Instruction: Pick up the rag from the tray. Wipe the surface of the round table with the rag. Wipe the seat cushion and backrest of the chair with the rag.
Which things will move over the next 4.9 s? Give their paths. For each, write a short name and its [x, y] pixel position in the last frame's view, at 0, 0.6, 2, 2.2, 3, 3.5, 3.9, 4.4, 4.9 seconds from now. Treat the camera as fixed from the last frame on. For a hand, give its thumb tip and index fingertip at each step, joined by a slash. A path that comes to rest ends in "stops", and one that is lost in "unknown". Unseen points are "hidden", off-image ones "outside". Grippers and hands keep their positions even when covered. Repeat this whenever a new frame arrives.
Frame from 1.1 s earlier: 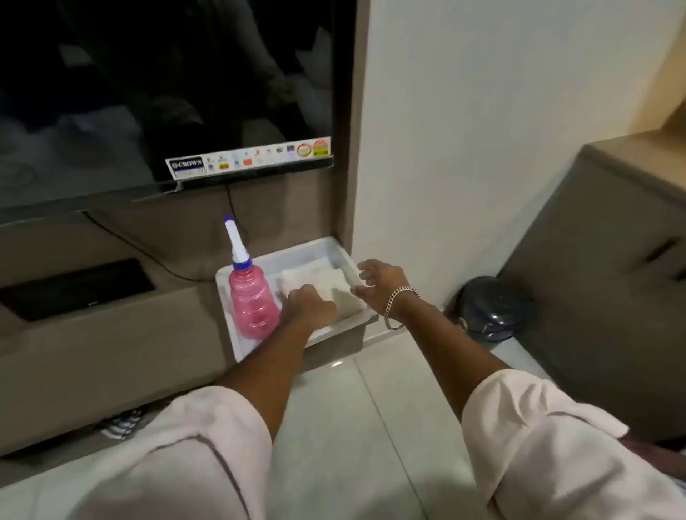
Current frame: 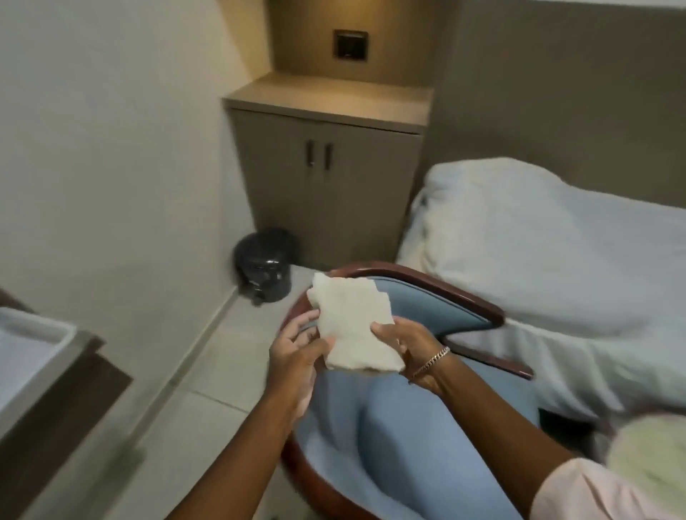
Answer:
white folded rag: [354, 322] [665, 471] outside [677, 516] outside outside outside [640, 472] [474, 468]
left hand: [332, 343]/[325, 315] [632, 471]/[634, 443] [519, 431]/[508, 398] [520, 430]/[508, 398] [660, 506]/[649, 463] [684, 504]/[665, 460] [657, 485]/[650, 452] [574, 476]/[551, 449] [430, 495]/[382, 479]
right hand: [370, 331]/[367, 328] [684, 487]/[674, 472] [597, 511]/[612, 491] [641, 484]/[671, 485] outside outside outside [625, 482]/[617, 454] [465, 499]/[449, 462]

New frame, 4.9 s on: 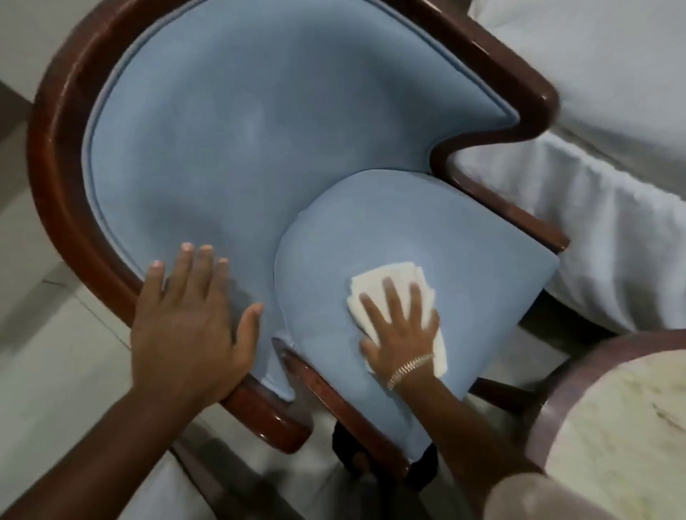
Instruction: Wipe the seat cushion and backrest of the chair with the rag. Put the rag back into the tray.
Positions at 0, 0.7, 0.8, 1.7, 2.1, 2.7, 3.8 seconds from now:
white folded rag: [397, 316] [440, 241] [385, 232] [206, 243] [117, 142] [165, 108] outside
left hand: [254, 304]/[212, 269] [248, 291]/[197, 251] [246, 295]/[194, 256] [159, 36]/outside [140, 29]/outside [156, 30]/outside outside
right hand: [366, 341]/[369, 300] [402, 232]/[425, 212] [343, 238]/[356, 208] [189, 237]/[195, 196] [89, 141]/[110, 116] [137, 112]/[153, 71] outside

